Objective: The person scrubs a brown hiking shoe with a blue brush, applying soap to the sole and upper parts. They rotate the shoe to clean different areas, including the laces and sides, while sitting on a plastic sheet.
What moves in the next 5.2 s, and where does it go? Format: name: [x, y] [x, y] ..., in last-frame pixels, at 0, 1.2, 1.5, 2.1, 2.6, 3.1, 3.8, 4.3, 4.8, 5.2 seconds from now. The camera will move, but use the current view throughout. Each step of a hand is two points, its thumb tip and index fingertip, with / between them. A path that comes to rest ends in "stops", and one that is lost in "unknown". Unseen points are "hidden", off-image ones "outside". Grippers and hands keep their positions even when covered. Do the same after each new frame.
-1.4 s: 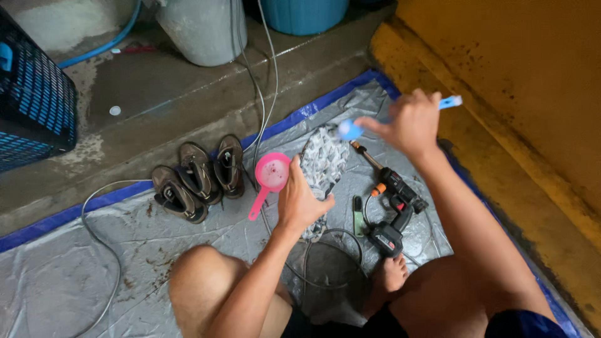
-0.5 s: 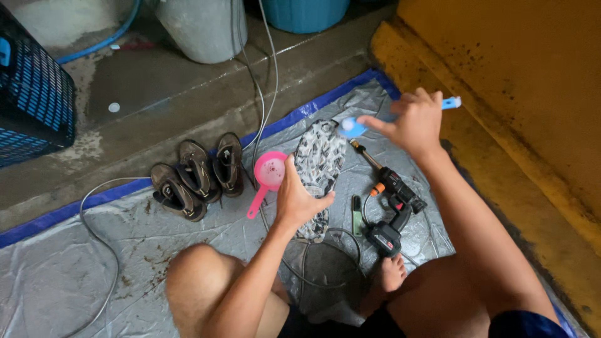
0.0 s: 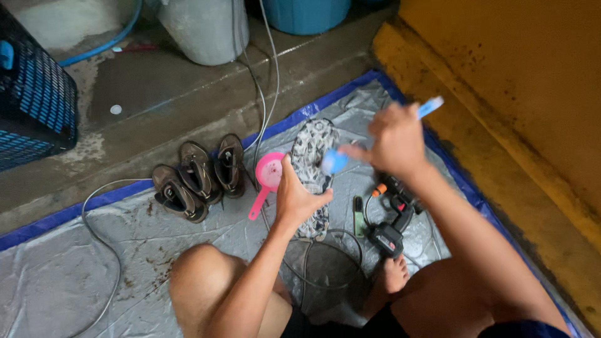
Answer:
brown hiking shoe: [313, 172] [320, 177] [322, 178] [323, 180] [323, 181] [325, 182] [312, 179] [306, 172] [313, 174] [319, 177]
blue long-handled scrub brush: [380, 136] [386, 121] [370, 134] [371, 135] [358, 146] [370, 134] [370, 150] [366, 155] [381, 134] [393, 122]
left hand: [332, 191]/[291, 152] [331, 199]/[294, 157] [331, 200]/[296, 156] [332, 203]/[298, 158] [330, 205]/[300, 163] [332, 206]/[302, 160] [325, 200]/[288, 157] [321, 194]/[281, 154] [325, 196]/[289, 153] [329, 203]/[294, 155]
right hand: [343, 150]/[377, 141] [349, 130]/[384, 124] [333, 145]/[368, 139] [336, 145]/[370, 139] [326, 156]/[357, 152] [335, 140]/[369, 136] [338, 156]/[367, 154] [336, 172]/[365, 159] [347, 143]/[381, 138] [361, 128]/[394, 124]

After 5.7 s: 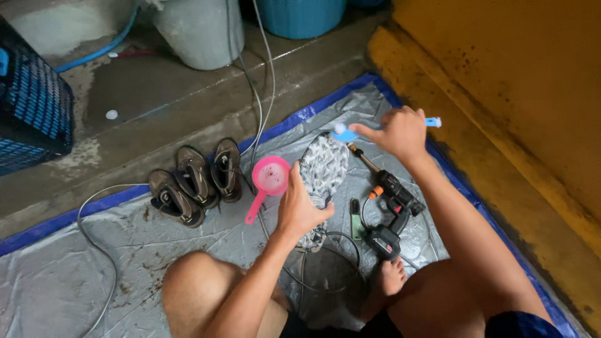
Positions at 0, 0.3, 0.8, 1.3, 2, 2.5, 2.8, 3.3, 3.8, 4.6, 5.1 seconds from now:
brown hiking shoe: [321, 182] [323, 184] [323, 185] [322, 183] [324, 184] [322, 185] [314, 183] [305, 173] [308, 180] [332, 161] [320, 159]
blue long-handled scrub brush: [383, 129] [366, 133] [352, 150] [380, 127] [378, 126] [355, 151] [354, 155] [364, 157] [348, 144] [370, 119] [371, 129]
left hand: [331, 206]/[298, 160] [328, 208]/[301, 161] [329, 206]/[300, 162] [327, 207]/[298, 160] [329, 208]/[301, 159] [329, 205]/[298, 160] [327, 203]/[290, 155] [320, 196]/[282, 150] [320, 190]/[280, 155] [333, 203]/[306, 163] [320, 193]/[289, 162]
right hand: [353, 129]/[383, 133] [334, 139]/[365, 137] [322, 160]/[353, 152] [345, 133]/[379, 130] [341, 132]/[377, 130] [324, 163]/[356, 155] [323, 170]/[355, 159] [333, 175]/[365, 163] [332, 153]/[343, 151] [368, 107]/[367, 126] [340, 137]/[373, 135]

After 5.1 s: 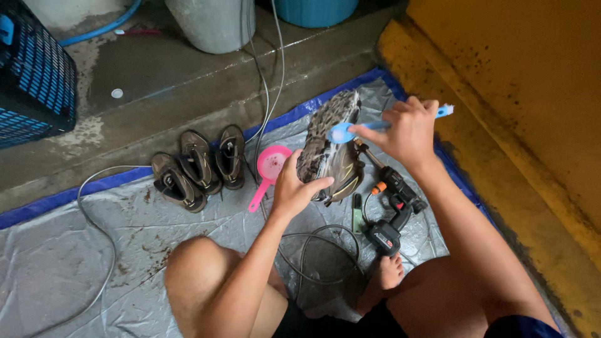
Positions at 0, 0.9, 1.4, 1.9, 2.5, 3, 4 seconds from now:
brown hiking shoe: [331, 150] [325, 147] [330, 141] [332, 142] [338, 143] [325, 139] [326, 139]
blue long-handled scrub brush: [385, 123] [391, 122] [383, 134] [381, 135] [376, 140] [351, 171] [358, 178]
left hand: [330, 184]/[299, 152] [326, 186]/[296, 149] [326, 187]/[298, 147] [327, 191]/[304, 146] [328, 193]/[310, 146] [310, 184]/[297, 140] [309, 186]/[295, 140]
right hand: [353, 129]/[387, 129] [355, 124]/[391, 128] [343, 143]/[380, 141] [346, 147]/[379, 141] [341, 148]/[374, 146] [349, 177]/[330, 154] [357, 183]/[337, 165]

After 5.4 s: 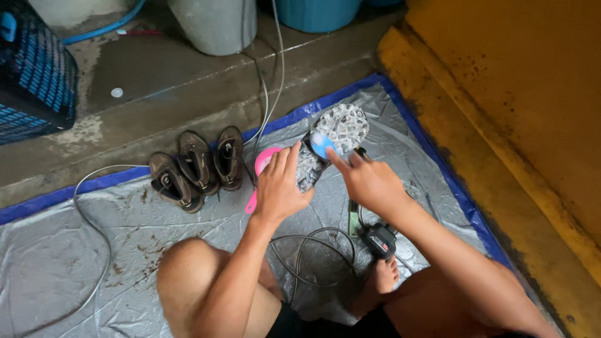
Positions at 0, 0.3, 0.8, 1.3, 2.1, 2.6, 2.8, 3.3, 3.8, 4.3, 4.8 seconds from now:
brown hiking shoe: [328, 143] [327, 155] [334, 166] [339, 165] [326, 157] [319, 158] [321, 159] [324, 166] [326, 163] [322, 154] [321, 153]
blue long-handled scrub brush: [352, 171] [360, 126] [358, 140] [361, 155] [367, 160] [368, 158] [369, 160] [385, 151] [377, 157] [363, 165] [364, 162]
left hand: [309, 188]/[298, 143] [313, 191]/[307, 145] [320, 200]/[317, 156] [319, 195]/[314, 155] [307, 191]/[305, 151] [305, 191]/[305, 152] [305, 190]/[309, 154] [309, 195]/[318, 158] [309, 194]/[314, 156] [307, 187]/[301, 148] [306, 188]/[299, 147]
right hand: [353, 174]/[331, 154] [337, 153]/[353, 112] [336, 163]/[348, 135] [349, 183]/[343, 133] [354, 161]/[342, 154] [350, 156]/[333, 146] [350, 160]/[337, 157] [363, 151]/[349, 145] [360, 159]/[345, 155] [348, 165]/[333, 159] [346, 165]/[333, 161]

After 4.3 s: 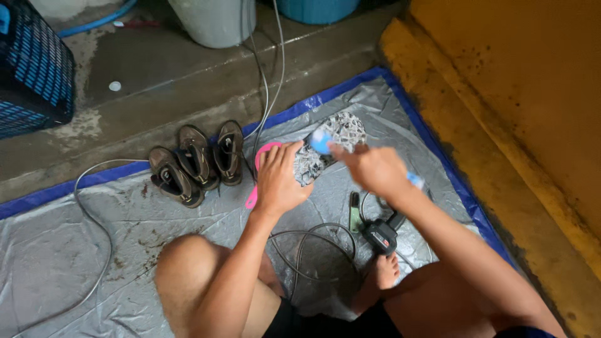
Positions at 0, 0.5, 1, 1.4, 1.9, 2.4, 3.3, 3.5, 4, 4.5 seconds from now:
blue long-handled scrub brush: [364, 161] [365, 158] [340, 161] [337, 162] [338, 164] [342, 151] [384, 121] [384, 119] [371, 127] [367, 128]
left hand: [307, 184]/[301, 144] [306, 185]/[299, 143] [310, 183]/[305, 144] [309, 184]/[305, 145] [308, 186]/[305, 147] [308, 183]/[301, 147] [313, 188]/[309, 150] stops
right hand: [350, 162]/[334, 155] [348, 162]/[334, 157] [327, 159]/[319, 142] [323, 157]/[316, 143] [323, 158]/[317, 144] [322, 148]/[330, 148] [365, 120]/[391, 96] [370, 118]/[374, 110] [355, 130]/[357, 128] [353, 129]/[349, 129]

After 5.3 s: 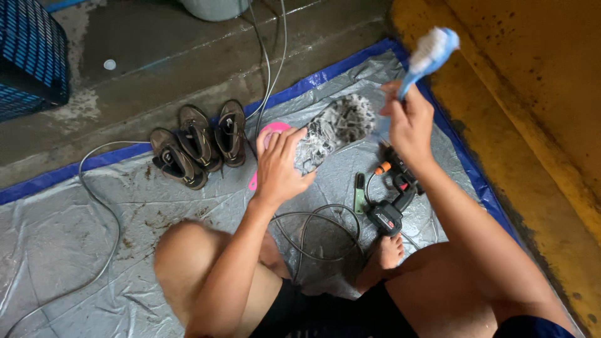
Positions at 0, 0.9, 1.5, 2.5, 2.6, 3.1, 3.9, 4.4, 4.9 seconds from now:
brown hiking shoe: [332, 131] [333, 136] [318, 138] [318, 136] [314, 132] [316, 132] [307, 126] [303, 126] [308, 129]
blue long-handled scrub brush: [406, 87] [372, 96] [349, 146] [344, 150] [344, 159] [347, 151] [361, 147] [347, 163] [343, 156]
left hand: [310, 171]/[305, 130] [320, 173]/[309, 137] [310, 171]/[302, 128] [312, 167]/[294, 112] [306, 164]/[279, 107] [310, 164]/[282, 108] [307, 156]/[271, 104] [303, 157]/[270, 103] [307, 159]/[272, 105]
right hand: [395, 100]/[384, 92] [362, 110]/[366, 83] [339, 146]/[329, 140] [334, 151]/[321, 136] [334, 161]/[322, 150] [334, 152]/[327, 146] [343, 149]/[334, 140] [337, 166]/[322, 153] [329, 159]/[327, 156]

